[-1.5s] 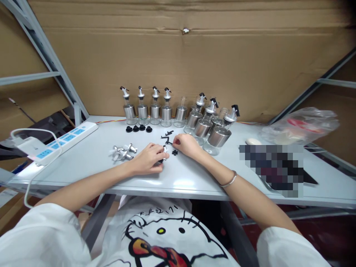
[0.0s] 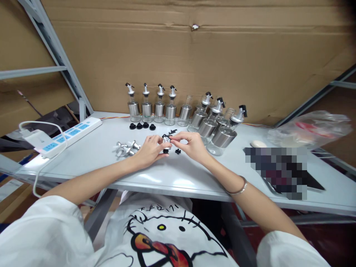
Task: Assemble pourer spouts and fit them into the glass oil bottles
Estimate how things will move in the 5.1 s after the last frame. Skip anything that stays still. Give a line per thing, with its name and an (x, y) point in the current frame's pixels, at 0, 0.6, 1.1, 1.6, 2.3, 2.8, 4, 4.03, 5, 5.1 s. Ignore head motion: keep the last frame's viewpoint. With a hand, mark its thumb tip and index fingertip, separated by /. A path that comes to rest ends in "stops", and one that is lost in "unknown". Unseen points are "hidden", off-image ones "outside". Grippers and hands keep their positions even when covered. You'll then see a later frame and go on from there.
silver pourer spout: (165, 144) (166, 146) (164, 143) (164, 145) (164, 145) (164, 143) (180, 132) (181, 132) (186, 135) (185, 135)
black spout lever: (167, 137) (167, 138) (164, 137) (164, 138) (163, 137) (163, 135) (180, 126) (181, 126) hidden hidden
left hand: (167, 153)/(170, 146) (169, 157)/(171, 146) (168, 155)/(168, 143) (169, 157)/(169, 145) (169, 155)/(169, 144) (168, 154)/(169, 138) (178, 146)/(180, 118) (177, 141)/(179, 117) (186, 103)/(189, 89) (188, 103)/(191, 94)
right hand: (171, 140)/(168, 141) (172, 141)/(169, 142) (166, 150)/(164, 138) (166, 148)/(165, 142) (166, 146)/(164, 144) (167, 146)/(165, 143) (176, 140)/(177, 123) (177, 139)/(178, 123) (181, 132)/(182, 129) (180, 133)/(182, 130)

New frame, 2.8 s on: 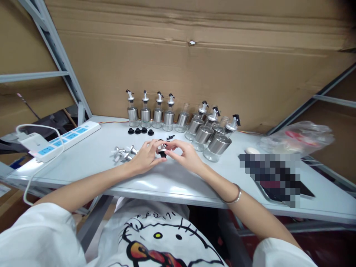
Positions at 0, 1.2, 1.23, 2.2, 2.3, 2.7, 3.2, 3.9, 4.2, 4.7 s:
silver pourer spout: (162, 149) (178, 138) (179, 138) (184, 141) (183, 142) (183, 143) (187, 141) (193, 139) (193, 132) (186, 132)
glass oil bottle with steel sleeve: (182, 120) (182, 120) (182, 120) (182, 120) (183, 119) (184, 116) (178, 107) (172, 165) (170, 163) (172, 166)
black spout lever: (162, 141) (178, 132) (179, 132) hidden hidden hidden hidden (204, 136) (204, 125) (195, 124)
left hand: (166, 159)/(167, 144) (176, 152)/(178, 125) (175, 147)/(178, 124) (184, 110)/(187, 98) (186, 111)/(188, 102) (190, 105)/(192, 99) (186, 83)/(184, 69) (174, 155)/(172, 146) (170, 169)/(168, 139) (170, 192)/(184, 172)
right hand: (165, 151)/(164, 149) (174, 146)/(175, 129) (175, 145)/(177, 129) (179, 138)/(180, 136) (178, 139)/(180, 136) (178, 140)/(178, 138) (183, 138)/(185, 136) (195, 141)/(197, 133) (193, 142)/(209, 127) (186, 146)/(187, 128)

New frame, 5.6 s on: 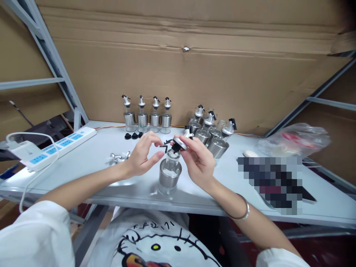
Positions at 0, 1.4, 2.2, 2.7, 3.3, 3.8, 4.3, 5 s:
silver pourer spout: (180, 142) (177, 144) (173, 143) (172, 143) (172, 144) (179, 148) (189, 103) (183, 106)
glass oil bottle with steel sleeve: (170, 174) (170, 174) (170, 174) (169, 174) (166, 176) (169, 175) (180, 128) (178, 123)
black spout lever: (187, 129) (184, 131) (176, 130) (172, 132) (173, 133) (183, 110) (190, 96) (183, 100)
left hand: (162, 152)/(162, 147) (165, 148)/(166, 152) (162, 156)/(168, 156) (170, 196)/(176, 176) (167, 198)/(169, 178) (164, 193)/(175, 171) (170, 184)/(176, 174) (170, 183)/(176, 174)
right hand: (182, 151)/(179, 137) (181, 152)/(178, 137) (176, 158)/(172, 141) (170, 162)/(168, 144) (172, 159)/(170, 148) (181, 154)/(179, 150) (184, 109)/(178, 107) (180, 110)/(177, 107)

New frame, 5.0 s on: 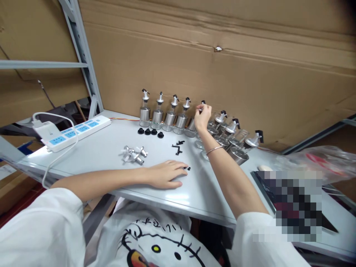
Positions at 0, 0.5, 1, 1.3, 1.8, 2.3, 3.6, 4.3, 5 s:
small black spout cap: hidden hidden hidden (177, 160) (180, 172) (187, 180) (188, 168) (188, 168) (181, 168)
left hand: (181, 185)/(186, 176) (179, 176)/(185, 171) (176, 164)/(182, 151) (175, 162)/(182, 158) (179, 166)/(182, 165) (178, 165)/(183, 166) (177, 167)/(179, 162) (178, 168)/(177, 169) (178, 168)/(177, 168)
right hand: (198, 111)/(195, 108) (186, 145)/(183, 146) (183, 153)/(180, 153) (189, 159)/(183, 160) (189, 162)/(183, 162) (192, 182)/(187, 179) (195, 165)/(183, 159) (187, 168)/(182, 165) (188, 172)/(183, 168)

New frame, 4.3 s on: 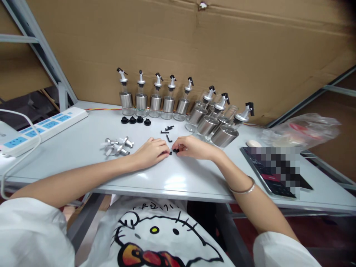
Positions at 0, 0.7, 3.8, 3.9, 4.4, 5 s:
left hand: (169, 154)/(168, 155) (169, 155)/(168, 155) (163, 180)/(153, 166) (162, 179)/(152, 165) (158, 180)/(158, 161) (162, 178)/(166, 165)
right hand: (178, 153)/(172, 151) (178, 157)/(173, 154) (173, 138)/(171, 139) (167, 146)/(166, 145) (161, 152)/(159, 152) (174, 137)/(173, 140)

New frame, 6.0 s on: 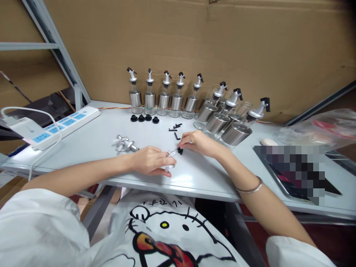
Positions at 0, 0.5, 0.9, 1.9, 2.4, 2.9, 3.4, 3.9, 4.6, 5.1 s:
silver pourer spout: (170, 160) (170, 160) (169, 160) (169, 159) (169, 161) (170, 165) (168, 149) (169, 154) (171, 156) (179, 136)
small black spout cap: (179, 148) (178, 137) (180, 142) (175, 151) (176, 153) (177, 158) (173, 144) hidden hidden hidden
left hand: (171, 176)/(174, 165) (170, 176)/(174, 165) (170, 175)/(174, 164) (170, 174)/(173, 164) (169, 178)/(174, 168) (169, 182)/(175, 171) (170, 168)/(173, 156) (170, 167)/(173, 158) (173, 172)/(173, 158) (155, 114)/(152, 116)
right hand: (180, 146)/(178, 150) (179, 136)/(179, 137) (180, 142)/(187, 141) (176, 149)/(173, 149) (178, 154)/(167, 154) (176, 157)/(168, 159) (174, 143)/(180, 154) (172, 143)/(184, 155) (169, 145)/(177, 156) (184, 128)/(182, 141)

